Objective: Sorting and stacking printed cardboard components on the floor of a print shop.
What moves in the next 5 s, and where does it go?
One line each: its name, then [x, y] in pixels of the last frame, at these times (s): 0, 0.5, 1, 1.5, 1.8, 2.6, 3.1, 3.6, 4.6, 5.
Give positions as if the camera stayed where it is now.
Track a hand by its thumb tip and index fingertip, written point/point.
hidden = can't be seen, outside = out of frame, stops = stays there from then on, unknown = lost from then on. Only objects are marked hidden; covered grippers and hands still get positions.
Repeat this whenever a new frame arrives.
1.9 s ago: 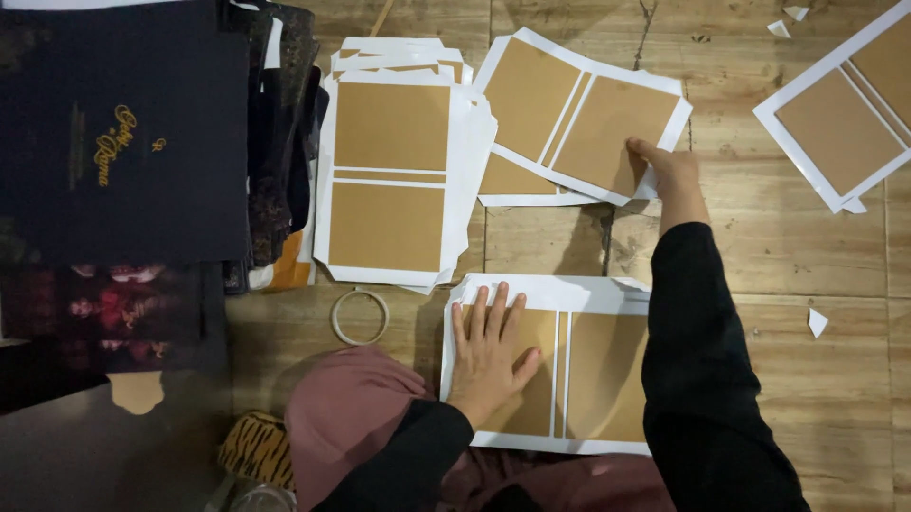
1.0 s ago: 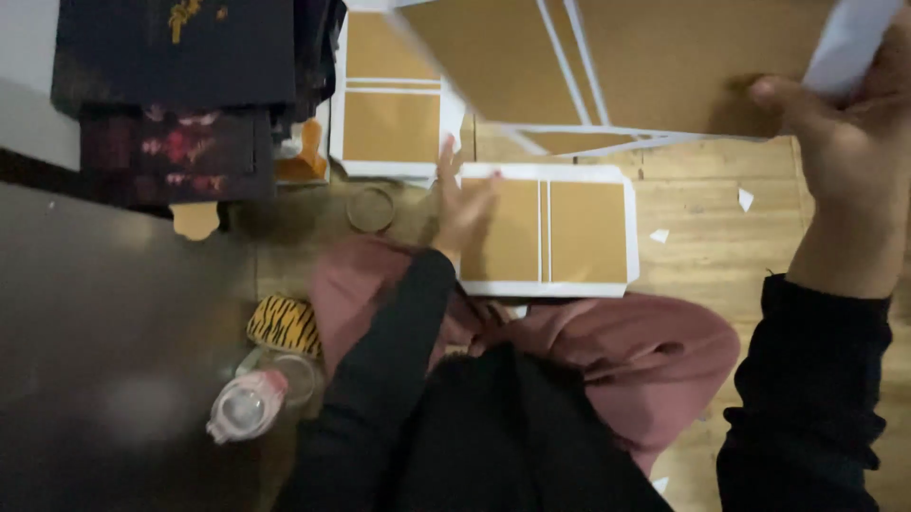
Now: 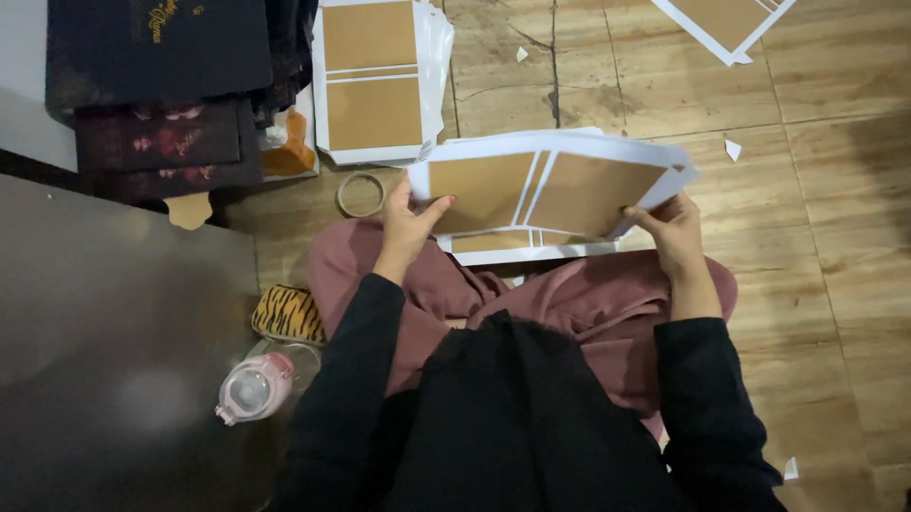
small bunch of white sheets with brown cardboard panels: [541, 185] [552, 184] [548, 181] [545, 178] [525, 199] [529, 202] [529, 203] [564, 176] hidden hidden
thick stack of white sheets with brown cardboard panels: [534, 245] [534, 245] [534, 245] [534, 245] [534, 245] [529, 204] [530, 203] [568, 166] [589, 221] [589, 207]
left hand: [457, 201]/[433, 170] [465, 201]/[442, 173] [466, 208]/[442, 184] [469, 204]/[442, 184] [464, 220]/[441, 211] [460, 213]/[435, 203] [457, 211]/[435, 207] [470, 208]/[454, 186] [527, 227]/[538, 214] [490, 221]/[488, 198]
right hand: [627, 218]/[648, 187] [633, 218]/[650, 197] [623, 214]/[641, 193] [634, 190]/[654, 175] [607, 208]/[622, 203] [600, 208]/[621, 203] [600, 208]/[613, 199] [644, 205]/[668, 180] [642, 225]/[672, 186] [647, 231]/[678, 204]

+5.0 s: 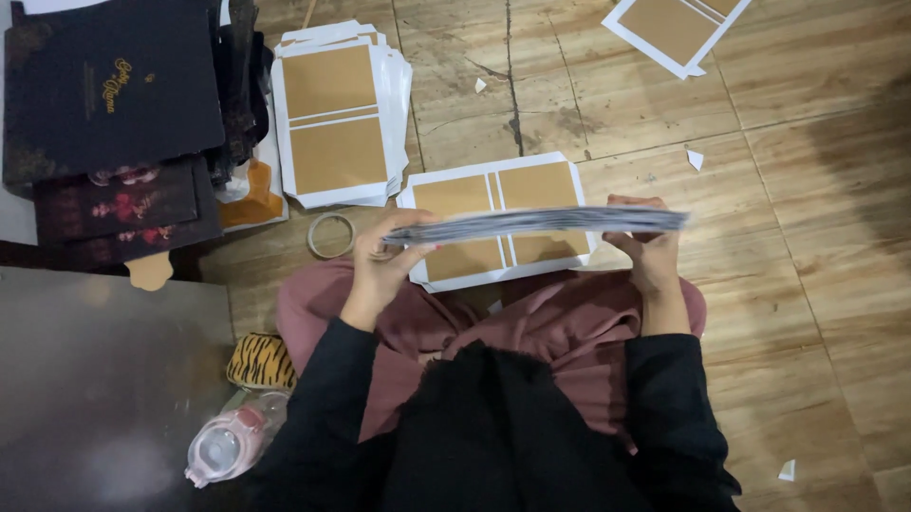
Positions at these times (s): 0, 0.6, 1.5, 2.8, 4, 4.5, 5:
small bunch of white sheets with brown cardboard panels: hidden [512, 214] [510, 240] [500, 265] stops
thick stack of white sheets with brown cardboard panels: [535, 222] [517, 198] [507, 222] [497, 244] stops
white cover sheet with two brown cardboard panels: hidden hidden [512, 90] [513, 77] [507, 104] [477, 29] [481, 143]
left hand: [439, 245]/[433, 223] [439, 237]/[410, 215] [434, 253]/[398, 223] [484, 200]/[467, 161] [477, 201]/[459, 160] [484, 201]/[459, 163] [417, 227]/[420, 218]
right hand: [599, 239]/[626, 211] [590, 232]/[604, 208] [578, 251]/[588, 220] [544, 80]/[578, 58] [585, 60]/[588, 69] outside [623, 145]/[628, 126]

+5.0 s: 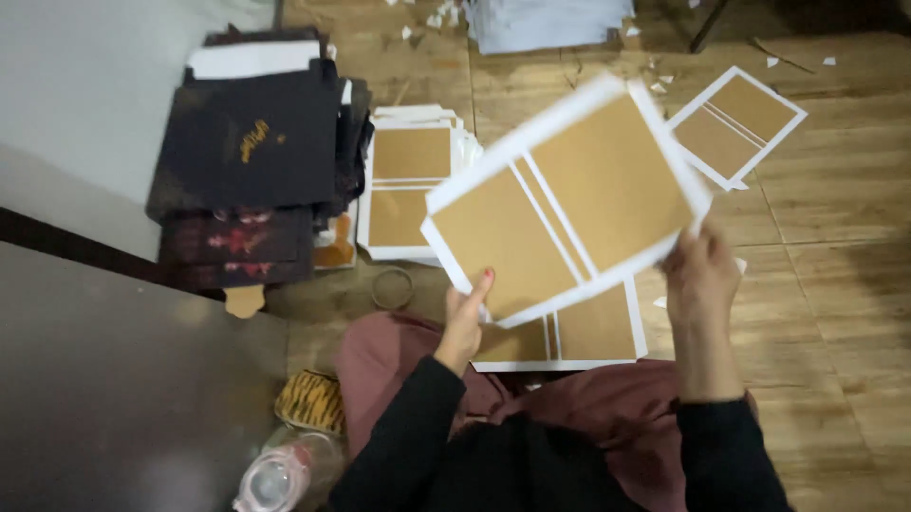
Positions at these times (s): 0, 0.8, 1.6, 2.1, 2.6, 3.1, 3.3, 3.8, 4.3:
thick stack of white sheets with brown cardboard panels: [552, 341] [552, 341] [552, 341] [552, 341] [552, 341] [552, 341] [552, 341] [552, 341] [550, 301]
white cover sheet with two brown cardboard panels: [558, 210] [551, 305] stops
left hand: [485, 277]/[486, 269] [487, 312]/[467, 300] [474, 311]/[455, 282] [476, 310]/[457, 279] [476, 303]/[456, 278] [488, 293]/[455, 282] [491, 296]/[456, 285] [499, 295]/[463, 283] [486, 275]/[459, 275]
right hand: [694, 230]/[700, 213] [630, 304]/[652, 280] [630, 304]/[652, 289] [625, 305]/[650, 293] [624, 306]/[648, 294] [623, 306]/[649, 298] [624, 305]/[645, 300] [616, 306]/[642, 302] [635, 295]/[649, 304]

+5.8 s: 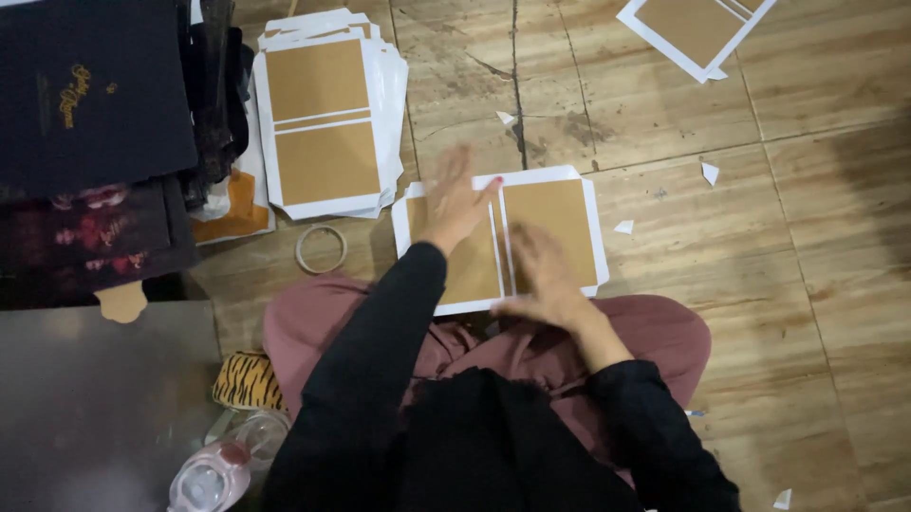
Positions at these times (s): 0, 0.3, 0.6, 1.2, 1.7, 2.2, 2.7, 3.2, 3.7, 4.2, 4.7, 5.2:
thick stack of white sheets with brown cardboard panels: [501, 240] [502, 238] [503, 239] [501, 237] [502, 239] [503, 240] [499, 243] [496, 246] [496, 236] [511, 224] stops
left hand: [494, 180]/[465, 152] [392, 218]/[384, 223] [420, 228]/[400, 234] [421, 239]/[398, 236] [426, 260]/[399, 246] [432, 258]/[398, 239] [423, 257]/[394, 241] [417, 253]/[395, 250] [426, 265]/[400, 241] [435, 269]/[409, 240] [434, 271]/[412, 246] [433, 274]/[414, 248]
right hand: [503, 307]/[510, 234] [595, 209]/[610, 217] [576, 214]/[598, 216] [580, 214]/[600, 222] [580, 215]/[594, 217] [578, 220]/[601, 215] [571, 230]/[598, 223] [562, 240]/[590, 226] [570, 247]/[596, 221] [592, 263]/[603, 216] [591, 263]/[604, 220] [584, 259]/[600, 222]

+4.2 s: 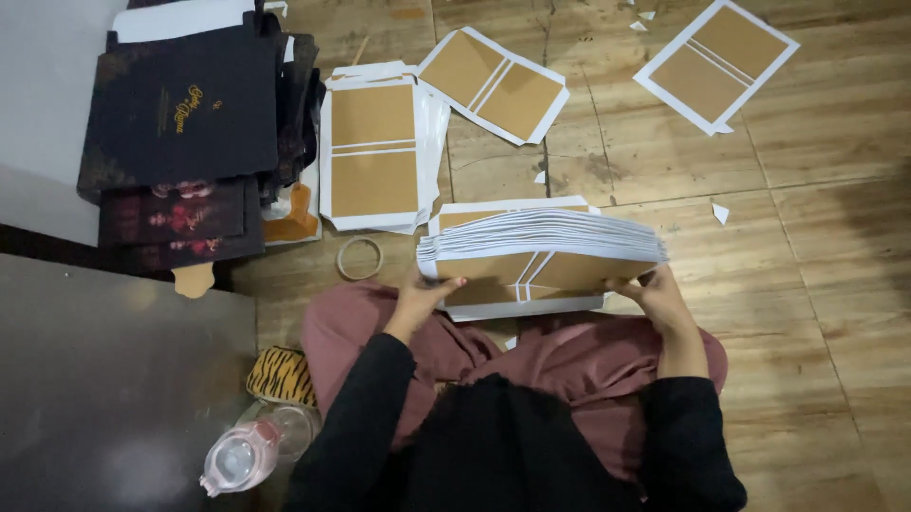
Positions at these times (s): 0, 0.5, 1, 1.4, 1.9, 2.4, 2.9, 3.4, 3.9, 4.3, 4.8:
thick stack of white sheets with brown cardboard panels: [538, 253] [539, 259] [539, 254] [541, 260] [544, 242] [529, 267] [525, 268] [522, 260] stops
white cover sheet with two brown cardboard panels: [532, 270] [535, 272] [534, 263] [536, 266] [541, 246] [527, 267] [524, 268] [520, 257] [500, 226] stops
white cover sheet with two brown cardboard panels: [491, 85] [491, 85] [491, 85] [491, 85] [491, 85] [491, 85] [491, 85] [491, 85] [491, 85] [479, 65] [465, 66]
left hand: [466, 285]/[445, 259] [465, 288]/[447, 265] [463, 291]/[449, 267] [461, 295]/[450, 274] [464, 294]/[445, 276] [469, 296]/[450, 291] [452, 276]/[421, 273] [448, 231]/[436, 248] [497, 252]/[471, 213] [501, 247]/[479, 206] [494, 250]/[478, 214]
right hand: [610, 294]/[622, 252] [609, 295]/[622, 257] [603, 290]/[619, 258] [605, 292]/[616, 258] [621, 276]/[633, 254] [600, 280]/[619, 275] [605, 267]/[626, 271] [593, 246]/[610, 262] [565, 194]/[581, 176] [524, 128]/[520, 109] [534, 94]/[530, 83]

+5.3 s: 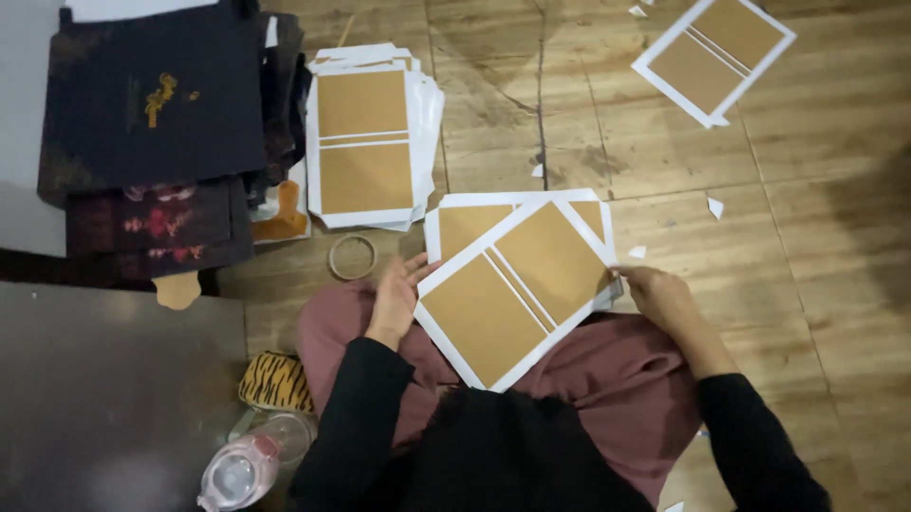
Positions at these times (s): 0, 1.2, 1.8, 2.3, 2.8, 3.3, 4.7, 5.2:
thick stack of white sheets with brown cardboard panels: [491, 222] [491, 222] [491, 222] [491, 222] [491, 222] [515, 257] stops
white cover sheet with two brown cardboard panels: [518, 290] [522, 269] [520, 270] [521, 268] [520, 252] stops
left hand: [394, 261]/[420, 256] [465, 263]/[423, 256] [513, 349]/[526, 272] [511, 341]/[525, 267] [434, 249]/[407, 247] [406, 233]/[407, 244] [507, 165]/[493, 143] [510, 164]/[478, 139]
right hand: [632, 285]/[620, 269] [589, 281]/[608, 270] [581, 242]/[605, 213] [493, 219]/[508, 211] [614, 208]/[622, 213] [618, 226]/[611, 235] [573, 230]/[604, 208] [561, 225]/[587, 204]

